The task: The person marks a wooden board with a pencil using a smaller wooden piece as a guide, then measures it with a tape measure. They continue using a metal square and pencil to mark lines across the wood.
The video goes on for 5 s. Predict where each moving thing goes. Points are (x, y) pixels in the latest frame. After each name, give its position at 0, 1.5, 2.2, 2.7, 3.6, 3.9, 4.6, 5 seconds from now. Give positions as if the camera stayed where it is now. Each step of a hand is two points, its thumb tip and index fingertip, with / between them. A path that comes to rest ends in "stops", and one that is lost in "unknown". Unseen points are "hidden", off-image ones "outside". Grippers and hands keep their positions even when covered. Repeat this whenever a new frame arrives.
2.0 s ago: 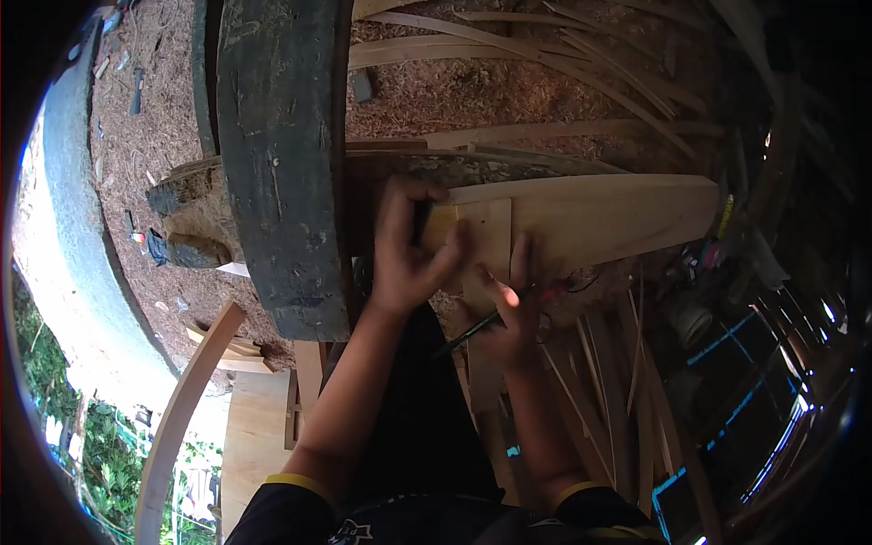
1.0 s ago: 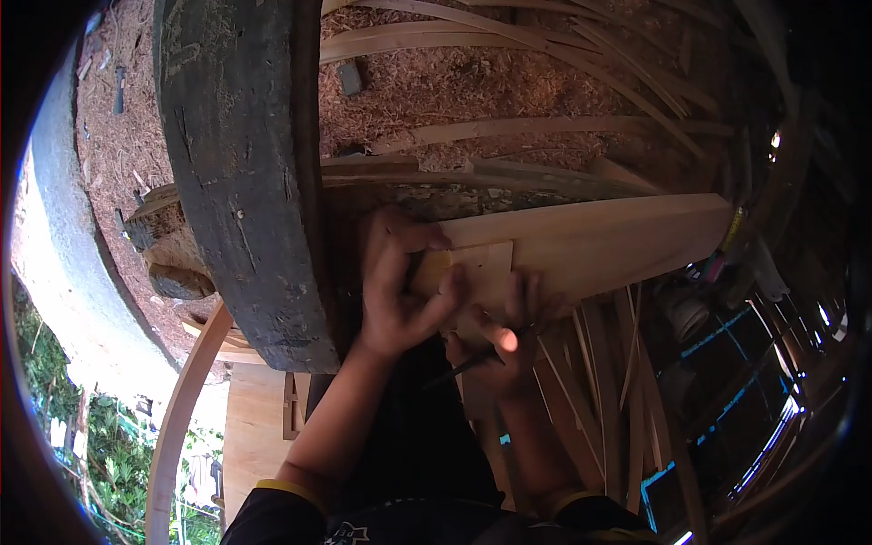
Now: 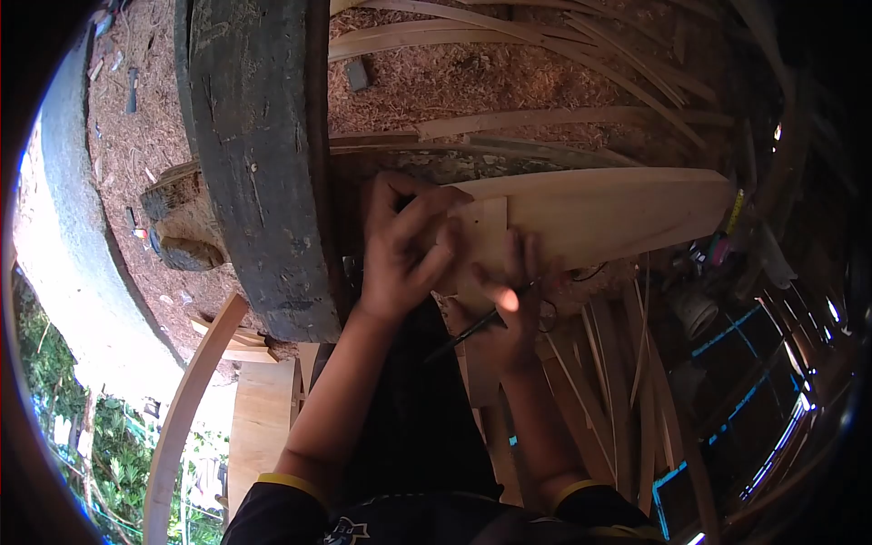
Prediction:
black pen: (474, 327) (498, 317) (480, 283) (489, 274) (487, 275) (487, 275) (483, 275) (480, 294)
thin wooden guide strip: (480, 307) (482, 332) (484, 343) (486, 344) (484, 342) (483, 336) (485, 331) (484, 340)
left hand: (457, 233)/(461, 200) (451, 209)/(454, 182) (438, 250)/(415, 208) (432, 264)/(409, 222) (448, 243)/(434, 194) (460, 232)/(441, 187) (455, 225)/(432, 180) (453, 223)/(438, 181)
right hand: (448, 301)/(467, 270) (479, 289)/(524, 268) (478, 254)/(492, 225) (478, 252)/(487, 211) unknown

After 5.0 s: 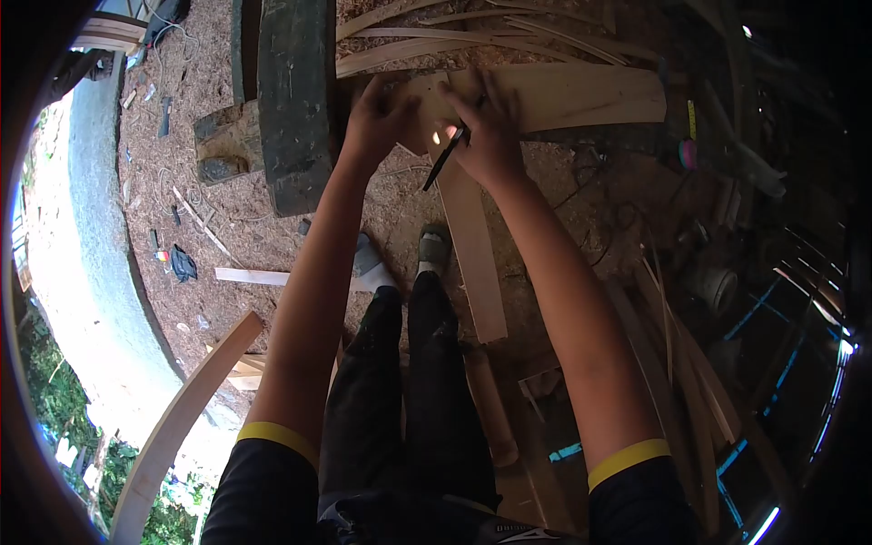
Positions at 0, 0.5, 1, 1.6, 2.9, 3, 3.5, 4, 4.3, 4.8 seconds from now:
black pen: (447, 151) (445, 151) (450, 137) (453, 139) (501, 99) (495, 98) (477, 91) (481, 86) (465, 65) (466, 80)
thin wooden guide strip: (465, 211) (461, 198) (458, 164) (453, 164) (461, 196) stops
left hand: (416, 98)/(403, 77) (416, 99)/(394, 84) (415, 107)/(397, 89) (414, 100)/(402, 82) (424, 106)/(392, 90) stops
right hand: (438, 125)/(437, 85) (438, 123)/(442, 80) (436, 121)/(440, 80) (438, 131)/(439, 89) (442, 87)/(451, 90) (439, 90)/(454, 93) (431, 84)/(444, 87) (430, 87)/(443, 88) stops

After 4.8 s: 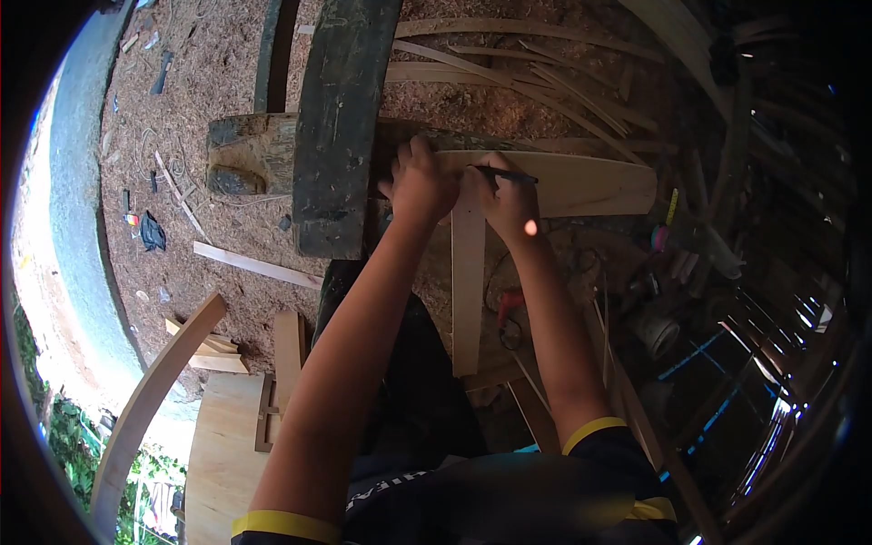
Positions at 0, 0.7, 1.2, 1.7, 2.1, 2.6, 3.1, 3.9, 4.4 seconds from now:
black pen: (504, 173) (503, 171) (504, 175) (507, 171) (498, 187) (498, 199) (518, 192) (508, 242) (506, 239)
thin wooden guide strip: (469, 264) (469, 263) (466, 263) (466, 265) (466, 262) (468, 254) (470, 246) (470, 252) (468, 253)
left hand: (456, 177)/(425, 145) (456, 176)/(425, 147) (454, 177)/(421, 147) (455, 174)/(423, 144) (457, 177)/(423, 150) (455, 179)/(424, 148) (451, 178)/(426, 149) (452, 173)/(427, 141) (454, 180)/(461, 167)
right hand: (471, 170)/(478, 169) (471, 172)/(476, 168) (477, 171)/(481, 166) (475, 170)/(480, 166) (474, 174)/(478, 169) (476, 178)/(479, 169) (481, 175)/(486, 170) (474, 219)/(481, 219) (471, 217)/(477, 219)

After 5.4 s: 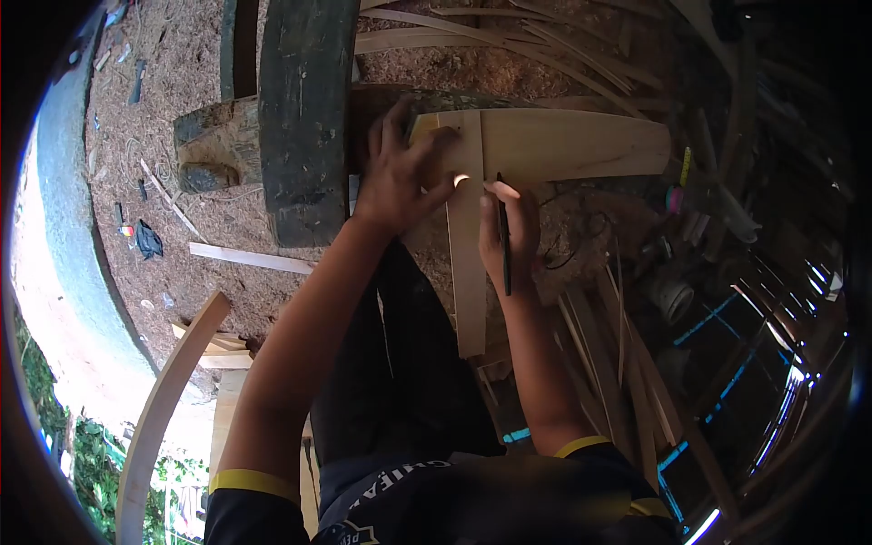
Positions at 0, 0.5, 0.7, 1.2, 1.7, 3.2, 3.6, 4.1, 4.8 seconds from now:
black pen: (504, 234) (500, 163) (495, 159) (494, 156) (493, 158) (488, 229) (492, 233) (534, 213) (494, 150)
thin wooden guide strip: (467, 234) (469, 227) (470, 220) (468, 207) (469, 207) (470, 228) stops
right hand: (486, 199)/(487, 186) (475, 143)/(479, 113) (463, 146)/(473, 108) (456, 147)/(470, 109) (457, 148)/(468, 111) (450, 215)/(485, 177) (462, 209)/(487, 172) (479, 192)/(479, 182) (472, 121)/(479, 98)

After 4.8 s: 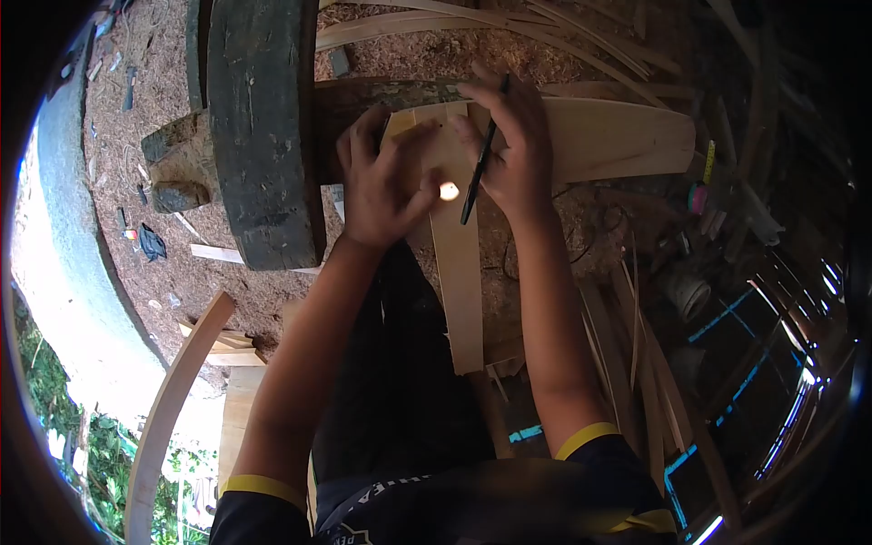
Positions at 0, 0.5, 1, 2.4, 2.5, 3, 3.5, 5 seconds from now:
black pen: (484, 153) (472, 142) (468, 135) (475, 167) (478, 162) (492, 160) (487, 162) (537, 180)
thin wooden guide strip: (455, 243) (448, 203) (441, 179) (453, 236) (455, 243) (459, 262) (459, 264) (465, 270)
left hand: (438, 176)/(427, 123) (431, 166)/(390, 108) (426, 169)/(392, 114) (436, 244)/(423, 221) (447, 241)/(431, 217) (461, 257)/(426, 221) (440, 253)/(418, 223) (439, 204)/(431, 144)
right hand: (455, 117)/(463, 88) (439, 123)/(439, 101) (434, 123)/(432, 102) (435, 120)/(439, 109) (433, 117)/(439, 111) (426, 118)/(435, 110) (432, 120)/(441, 118) (470, 189)/(461, 172)

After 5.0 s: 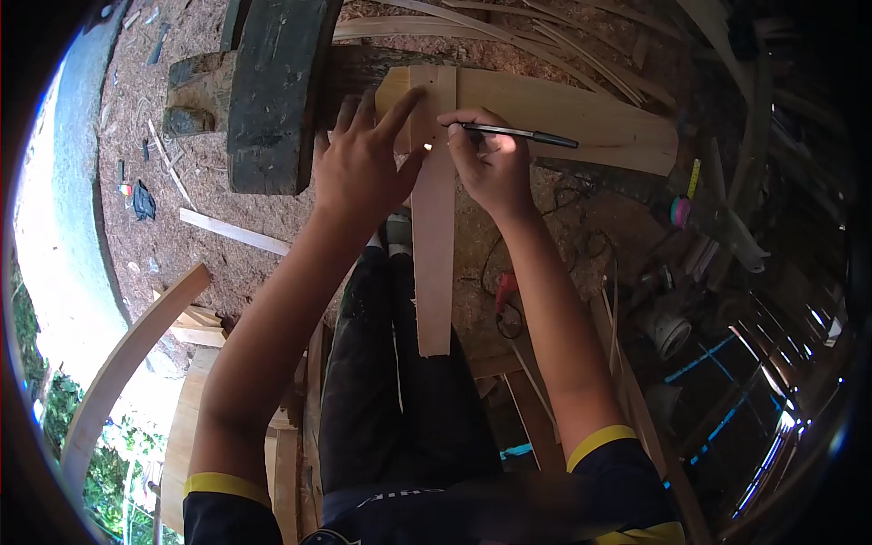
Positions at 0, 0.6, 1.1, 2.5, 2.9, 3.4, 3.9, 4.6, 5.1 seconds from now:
black pen: (512, 132) (487, 143) (484, 136) (487, 120) (448, 85) (457, 87) (457, 88) (494, 94) (515, 160)
thin wooden guide strip: (435, 211) (427, 213) (428, 214) (422, 202) (421, 174) (427, 150) (429, 152) (434, 191) (435, 210)
right hand: (449, 134)/(443, 119) (437, 142)/(446, 141) (435, 141)/(443, 137) (460, 77)/(459, 74) (421, 64)/(430, 53) (420, 69)/(439, 63) (423, 67)/(442, 66) (462, 45)/(452, 23) (461, 133)/(464, 130)

